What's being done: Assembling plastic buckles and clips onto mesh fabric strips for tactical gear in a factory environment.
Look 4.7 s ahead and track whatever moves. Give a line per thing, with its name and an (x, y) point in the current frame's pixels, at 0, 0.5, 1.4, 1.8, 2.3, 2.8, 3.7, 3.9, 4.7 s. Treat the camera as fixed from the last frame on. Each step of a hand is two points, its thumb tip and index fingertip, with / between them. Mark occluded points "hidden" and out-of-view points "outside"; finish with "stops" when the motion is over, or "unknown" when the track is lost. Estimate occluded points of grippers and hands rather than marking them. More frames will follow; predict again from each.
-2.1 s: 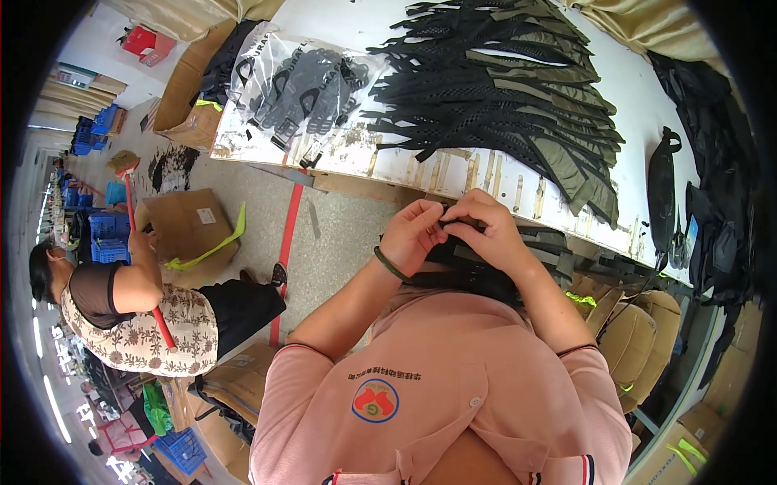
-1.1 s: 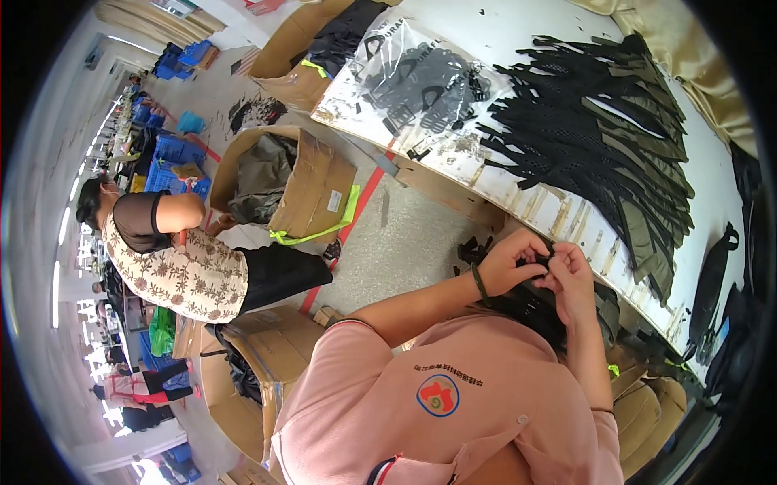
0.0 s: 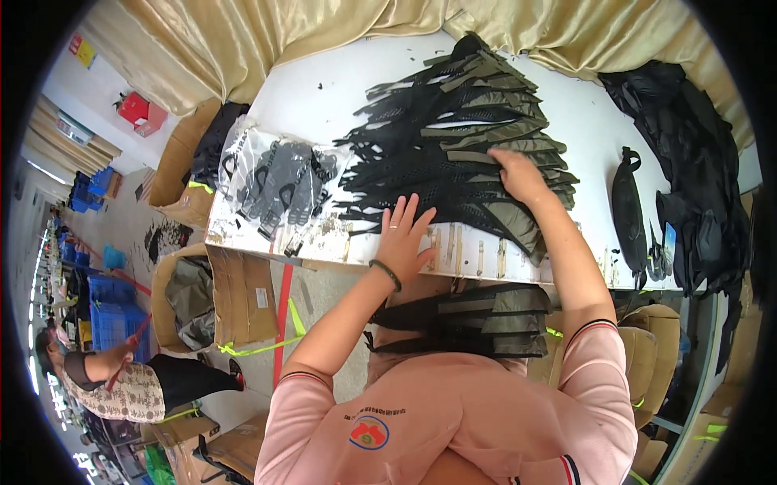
black and olive mesh strip: (467, 164) (466, 208) (464, 300) (466, 300) (468, 300) (469, 299) (469, 300) (464, 304) (460, 310)
black plastic buckle: hidden hidden hidden hidden hidden hidden (382, 276) (400, 285) (413, 293)
left hand: (436, 250)/(434, 214) (416, 229)/(434, 226) (387, 279)/(382, 275) (368, 274)/(367, 275) (303, 190)/(275, 179) (295, 188)/(285, 184) (376, 267)/(378, 269) (401, 289)/(404, 285) (408, 291)/(413, 284)
right hand: (506, 169)/(493, 153) (516, 224)/(502, 203) (412, 298)/(409, 282) (413, 297)/(413, 294) (413, 297)/(410, 294) (412, 302)/(408, 298) (420, 283)/(417, 285) (427, 285)/(423, 286) (421, 304)/(418, 299)

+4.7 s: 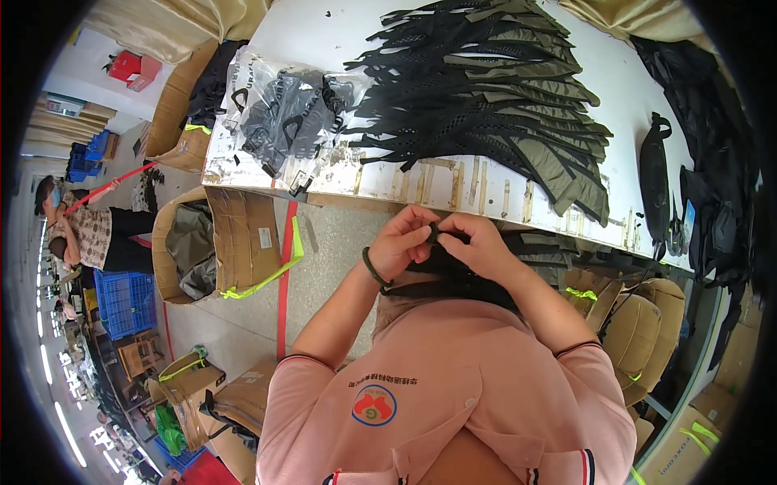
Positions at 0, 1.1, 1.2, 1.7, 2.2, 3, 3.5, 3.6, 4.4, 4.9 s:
black and olive mesh strip: (486, 255) (465, 254) (461, 261) (470, 269) (479, 252) (496, 256) hidden hidden hidden hidden
black and olive mesh strip: hidden hidden hidden hidden hidden (519, 173) (461, 248) (456, 249) (482, 248) (483, 244)
black plastic buckle: (432, 232) (437, 223) (441, 220) (459, 229) (408, 243) hidden hidden hidden hidden hidden
left hand: (428, 229)/(433, 222) (431, 219)/(428, 219) (440, 226)/(434, 224) (457, 241)/(455, 230) (415, 254)/(410, 238) (437, 186)/(461, 186) (392, 208)/(395, 205) (386, 214)/(385, 210) (347, 128)/(345, 120) (342, 133)/(342, 124)
right hand: (441, 245)/(438, 239) (443, 243)/(445, 229) (444, 239)/(452, 223) (465, 218)/(458, 209) (492, 175)/(490, 171) (520, 186)/(522, 179) (513, 286)/(514, 279) (500, 291)/(503, 280) (425, 244)/(420, 240) (424, 247)/(421, 241)

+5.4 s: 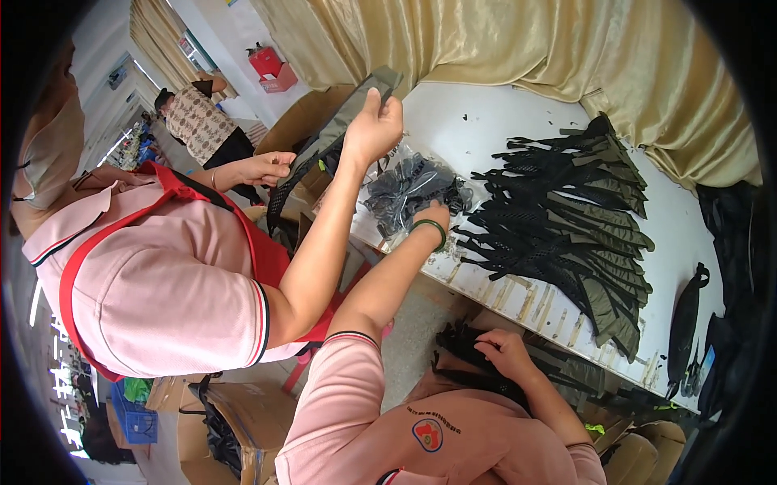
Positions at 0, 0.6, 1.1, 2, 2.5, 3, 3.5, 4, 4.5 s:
black and olive mesh strip: (531, 355) (536, 352) (524, 355) (525, 359) (517, 376) (526, 377) (528, 381) stops
black plastic buckle: hidden (484, 297) (498, 320) (499, 331) (504, 338) (514, 332) (526, 334) (523, 338) (524, 342)
left hand: (442, 225)/(442, 217) (477, 290)/(479, 291) (494, 312)/(496, 316) (498, 317)/(496, 322) (507, 324)/(506, 330) (518, 321)/(513, 320) (521, 340)/(516, 334) (521, 348)/(516, 338) (520, 354)/(517, 346)
right hand: (480, 349)/(479, 343) (510, 316)/(506, 314) (506, 333)/(503, 328) (503, 341)/(501, 340) (510, 344)/(516, 326) (518, 338)/(521, 333) (523, 342)/(536, 334) (524, 344)/(539, 337) (525, 351)/(537, 344)

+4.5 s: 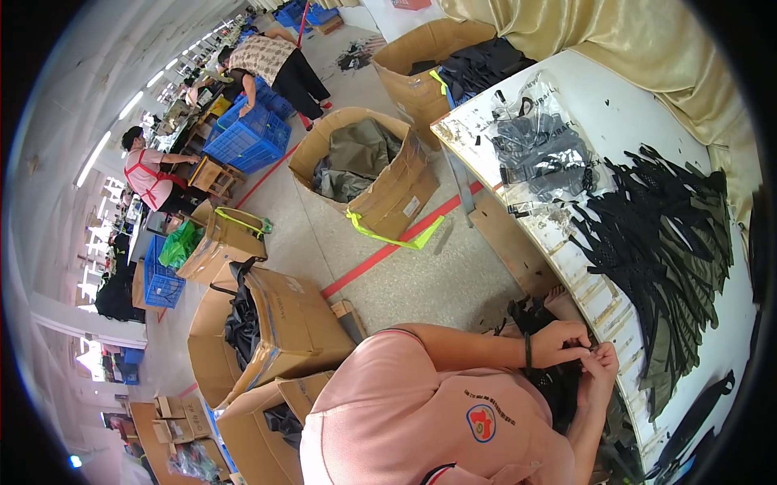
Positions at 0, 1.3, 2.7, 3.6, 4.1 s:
black and olive mesh strip: (571, 388) (574, 366) hidden hidden hidden
black and olive mesh strip: hidden (664, 273) (565, 361) (585, 369) (578, 363)
left hand: (583, 359)/(584, 349) (545, 314)/(550, 295) (573, 325)/(563, 323) (567, 201)/(561, 181) (575, 202)/(574, 194)
right hand: (587, 357)/(600, 356) (678, 298)/(680, 290) (566, 329)/(566, 315) (559, 330)/(560, 322) (564, 323)/(563, 319)

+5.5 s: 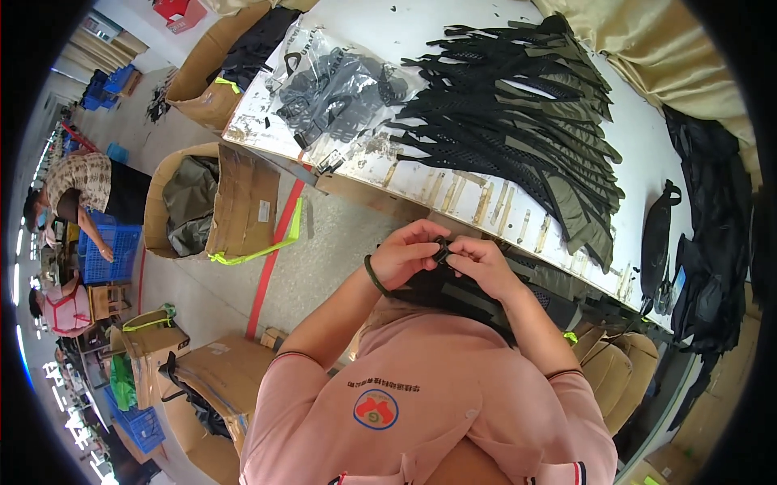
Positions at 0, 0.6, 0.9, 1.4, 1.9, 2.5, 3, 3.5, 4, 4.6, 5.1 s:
black and olive mesh strip: (492, 281) (488, 293) (494, 292) (461, 306) (449, 305) (488, 284) (525, 290) (518, 288) (499, 288) (499, 288) hidden
black and olive mesh strip: hidden hidden hidden hidden hidden hidden hidden hidden (518, 219) (492, 257) (496, 263)
black plastic buckle: (442, 250) (441, 259) (445, 256) (457, 244) (458, 237) (459, 247) (469, 253) hidden hidden hidden hidden
left hand: (435, 247)/(445, 233) (435, 253)/(448, 243) (440, 254)/(451, 244) (454, 241)/(459, 232) (459, 229)/(456, 229) (452, 245)/(451, 242) (470, 272)/(464, 255) (444, 282)/(442, 265) (454, 185)/(469, 190) (445, 188)/(446, 187) (430, 190)/(429, 191)
right hand: (451, 259)/(447, 260) (453, 271)/(450, 263) (457, 267)/(455, 262) (463, 254)/(464, 240) (472, 244)/(467, 241) (456, 260)/(471, 247) (470, 255)/(480, 245) (491, 223)/(489, 222) (529, 242)/(530, 240) (529, 318)/(526, 319) (443, 226)/(438, 212)

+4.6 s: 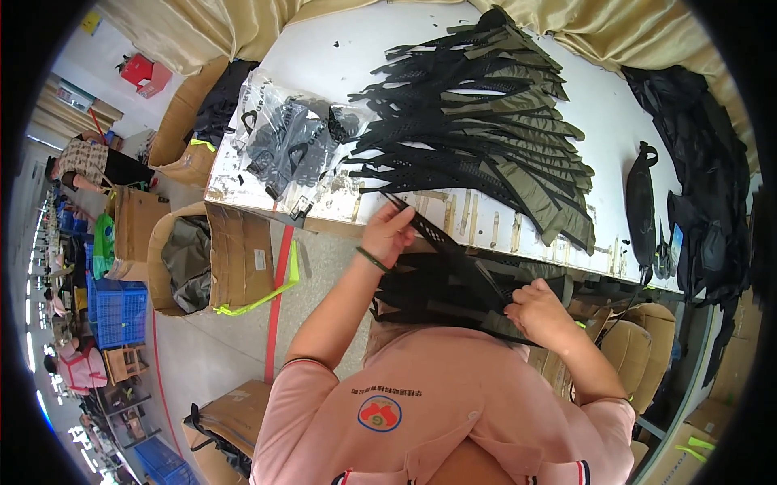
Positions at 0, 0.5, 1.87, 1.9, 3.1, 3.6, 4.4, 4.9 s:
black and olive mesh strip: (467, 267) (472, 271) (472, 276) (472, 276) (471, 290) (476, 290) (467, 294) (453, 285)
black plastic buckle: hidden hidden (411, 242) (411, 243) (426, 256) (432, 257) (436, 251) (435, 250)
left hand: (409, 210)/(411, 209) (394, 216)/(395, 216) (399, 233)/(404, 234) (399, 232)/(405, 236) (417, 246)/(416, 253) (423, 246)/(425, 254) (432, 241)/(429, 246) (430, 256)/(425, 252)
right hand: (517, 318)/(515, 319) (413, 246)/(407, 235) (430, 251)/(424, 249) (429, 253)/(423, 251) (441, 265)/(441, 259) (443, 264)/(443, 259) (442, 265)/(442, 258) (435, 261)/(445, 248)

